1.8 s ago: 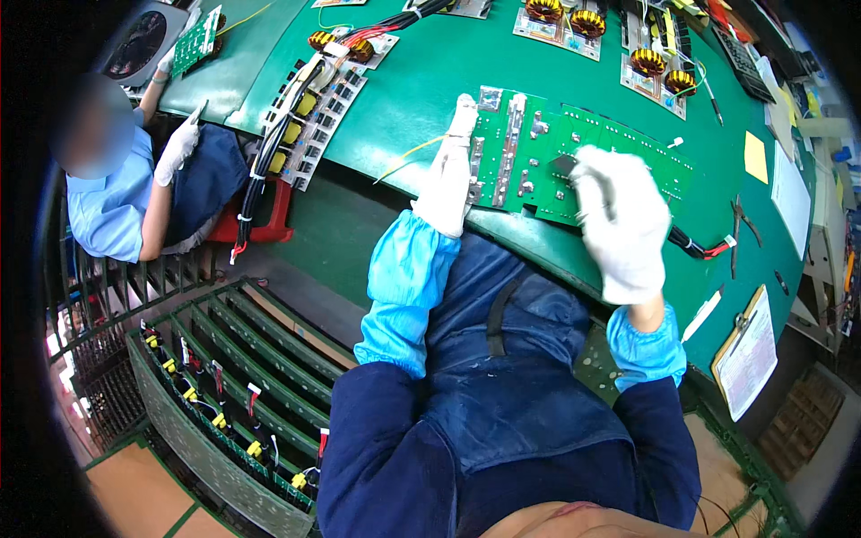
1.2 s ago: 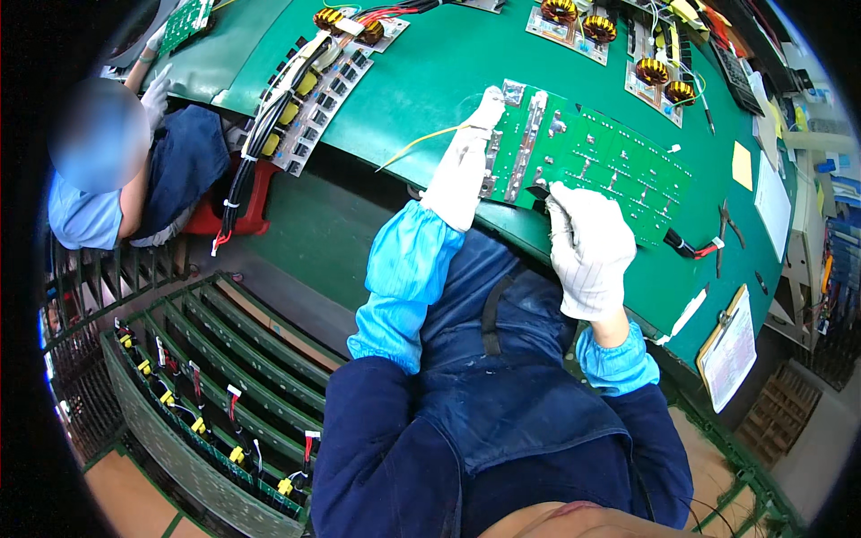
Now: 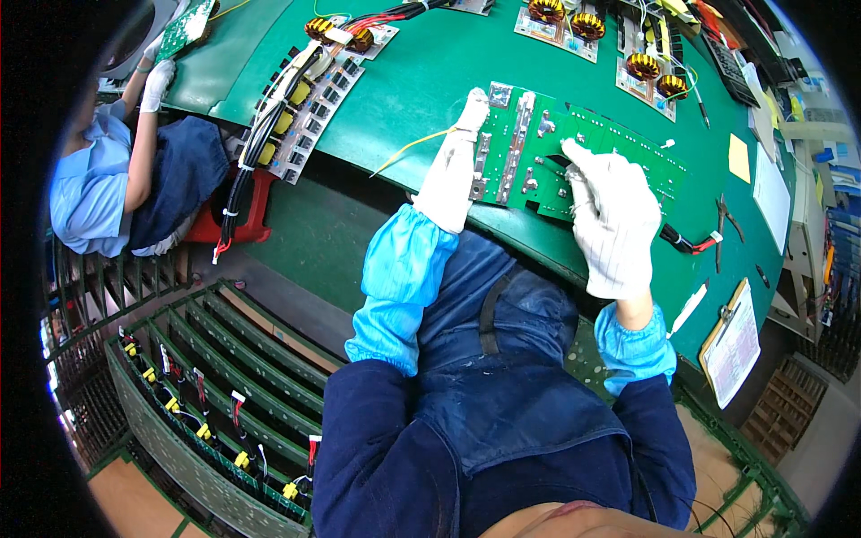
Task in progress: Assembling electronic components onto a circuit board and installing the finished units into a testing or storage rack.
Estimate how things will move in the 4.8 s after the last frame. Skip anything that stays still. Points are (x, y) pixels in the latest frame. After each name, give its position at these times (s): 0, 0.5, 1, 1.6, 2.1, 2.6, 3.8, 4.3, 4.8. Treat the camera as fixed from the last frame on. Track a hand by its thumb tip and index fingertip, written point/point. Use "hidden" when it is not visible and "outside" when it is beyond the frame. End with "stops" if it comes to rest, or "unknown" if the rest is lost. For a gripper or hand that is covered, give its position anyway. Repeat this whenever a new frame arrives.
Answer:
green circuit board with coils and cable: (565, 156) (559, 157) (558, 158) (555, 159) (572, 158) (574, 161) (575, 173) (560, 167) (563, 164)
small black scraper tool: (558, 161) (550, 149) (550, 151) (543, 154) (645, 163) (706, 170) hidden (546, 134) (562, 127)
left hand: (478, 97)/(523, 99) (473, 103)/(510, 101) (476, 100)/(519, 104) (474, 99)/(522, 105) (461, 93)/(524, 103) (451, 107)/(470, 96) (444, 119)/(472, 119) (469, 102)/(508, 112) (470, 126)/(491, 115)
right hand: (577, 179)/(570, 148) (574, 162)/(564, 141) (575, 164)/(563, 142) (572, 162)/(557, 142) (627, 167)/(636, 138) (694, 166)/(675, 150) (713, 170)/(722, 155) (580, 151)/(559, 122) (593, 137)/(574, 101)

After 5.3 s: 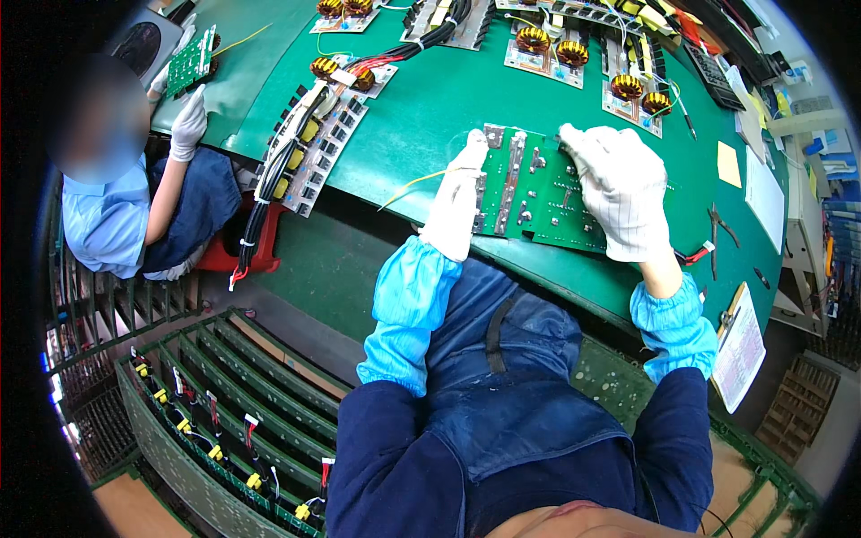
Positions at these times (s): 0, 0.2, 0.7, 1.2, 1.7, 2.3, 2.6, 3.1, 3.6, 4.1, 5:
green circuit board with coils and cable: (560, 188) (559, 188) (558, 191) (560, 193) (566, 197) (561, 196) (559, 198) (561, 192) (568, 193) (572, 201) (619, 254)
small black scraper tool: (565, 148) (552, 151) (549, 147) (567, 128) (717, 213) (696, 318) (698, 322) (702, 317) (708, 317) (702, 318) hidden
left hand: (471, 165)/(484, 147) (472, 139)/(506, 142) (463, 134)/(492, 138) (463, 151)/(490, 146) (465, 146)/(482, 141) (454, 133)/(476, 134) (453, 131)/(477, 132) (457, 128)/(481, 132) (460, 130)/(485, 129) (474, 113)/(516, 129) (556, 347)/(595, 326)
right hand: (584, 165)/(566, 133) (579, 166)/(563, 140) (578, 158)/(563, 132) (589, 146)/(579, 122) (721, 239)/(725, 225) (693, 312)/(700, 321) (694, 317)/(698, 323) (699, 312)/(701, 322) (703, 311)/(705, 318) (698, 311)/(702, 319) (695, 337)/(697, 329)

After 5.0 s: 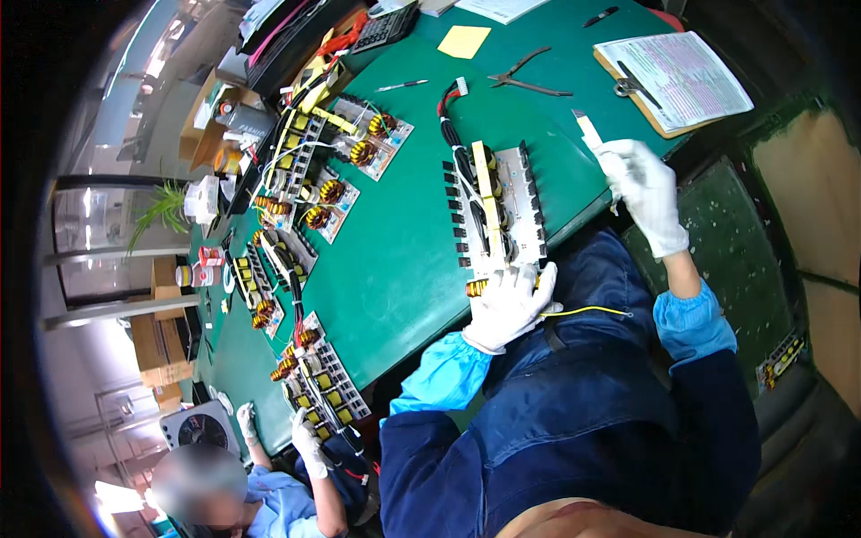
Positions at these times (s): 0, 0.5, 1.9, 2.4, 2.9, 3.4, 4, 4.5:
green circuit board with coils and cable: (495, 215) (502, 214) (709, 248) (699, 234) (712, 214) (706, 209) (703, 208) (722, 194)
left hand: (555, 307)/(550, 266) (541, 296)/(542, 259) (609, 222)/(628, 204) (603, 221)/(625, 212) (595, 226)/(618, 217) (596, 223)/(617, 215) (603, 224)/(620, 209) (640, 201)/(653, 181)
right hand: (604, 159)/(600, 151) (465, 219)/(500, 160) (724, 227)/(742, 235) (713, 222)/(735, 224) (723, 193)/(743, 199) (716, 197)/(719, 206) (717, 189)/(717, 191) (731, 211)/(733, 210)

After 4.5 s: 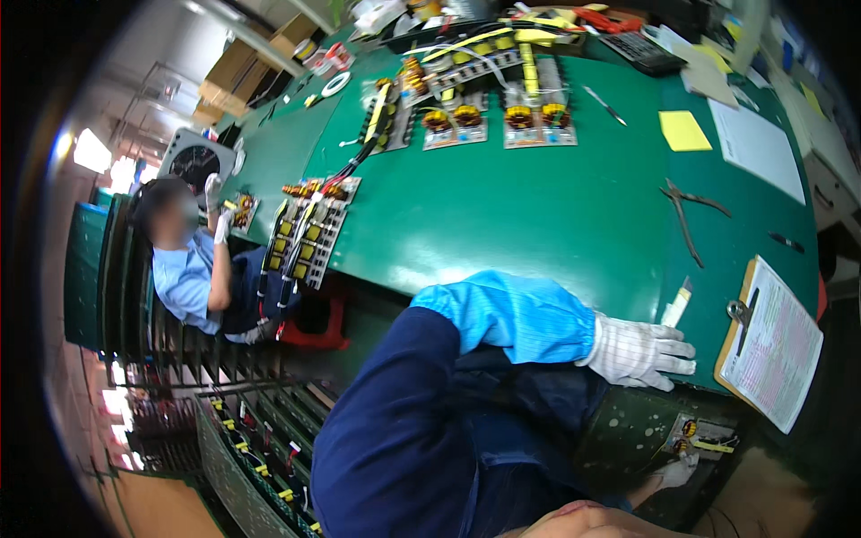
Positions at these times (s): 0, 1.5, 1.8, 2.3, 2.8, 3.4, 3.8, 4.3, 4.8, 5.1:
green circuit board with coils and cable: (320, 229) (417, 297) (462, 300) (475, 292) (476, 294) (455, 285) (466, 301) (642, 467) (632, 503) (660, 494)
left hand: (644, 387)/(669, 386) (376, 312)/(383, 285) (431, 312)/(444, 278) (444, 303)/(461, 265) (443, 307)/(460, 262) (419, 316)/(409, 295) (452, 380)/(471, 372) (518, 350)/(552, 353) (587, 340)/(621, 325) (583, 336)/(613, 317)
right hand: (692, 456)/(696, 456) (507, 228)/(510, 216) (536, 232)/(544, 239) (580, 268)/(606, 258) (545, 288)/(548, 281) (476, 306)/(470, 272) (473, 323)/(478, 290) (632, 478)/(650, 488) (638, 503)/(627, 516) (668, 493)/(656, 507)

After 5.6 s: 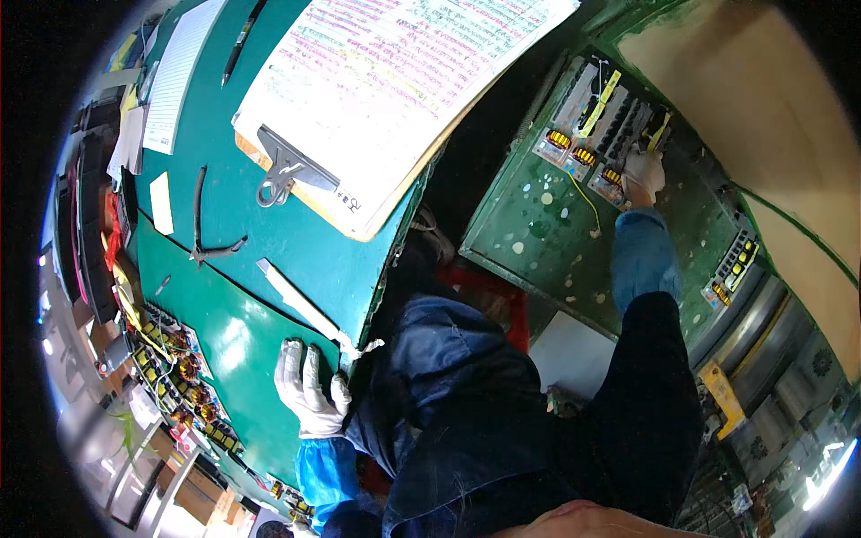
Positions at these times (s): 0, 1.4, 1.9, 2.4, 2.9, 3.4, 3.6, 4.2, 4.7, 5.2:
left hand: (335, 374)/(311, 347) (336, 374)/(311, 348) (335, 377)/(311, 353) (341, 368)/(316, 342) (341, 371)/(315, 346) (342, 372)/(317, 348) (341, 370)/(317, 346) (342, 375)/(316, 351) (341, 375)/(310, 353) (287, 465)/(270, 474)
right hand: (635, 152)/(654, 157) (632, 148)/(652, 155) (633, 149)/(654, 162) (612, 194)/(601, 189) (580, 127)/(579, 129) (580, 132)/(596, 144) (586, 126)/(586, 128) (601, 139)/(594, 138) (592, 193)/(592, 184) (277, 400)/(258, 375)

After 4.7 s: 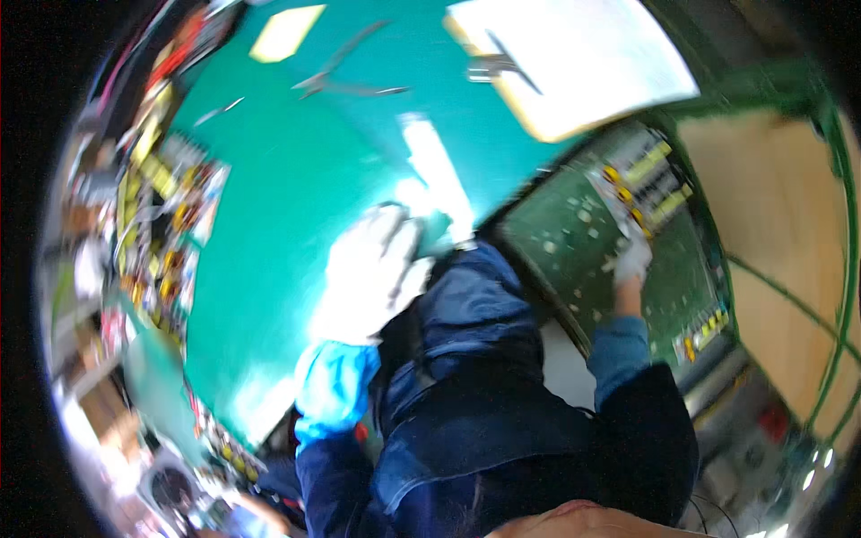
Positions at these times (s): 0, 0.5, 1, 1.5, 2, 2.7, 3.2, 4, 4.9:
green circuit board with coils and cable: (226, 444) (226, 444) (230, 420) (239, 463) (272, 366) (356, 299) (349, 313) (656, 324) (676, 263)
left hand: (429, 263)/(418, 222) (255, 375)/(230, 377) (232, 423)/(233, 437) (243, 475)/(238, 475) (265, 394)/(241, 368) (336, 317)/(323, 279) (300, 369)/(277, 373) (421, 234)/(425, 201) unknown
right hand: (631, 226)/(629, 222) (384, 238)/(364, 207) (306, 306)/(283, 306) (302, 316)/(276, 314) (348, 314)/(305, 291) (357, 327)/(360, 292) (363, 330)/(363, 300) (655, 326)/(665, 334) (678, 257)/(680, 274)

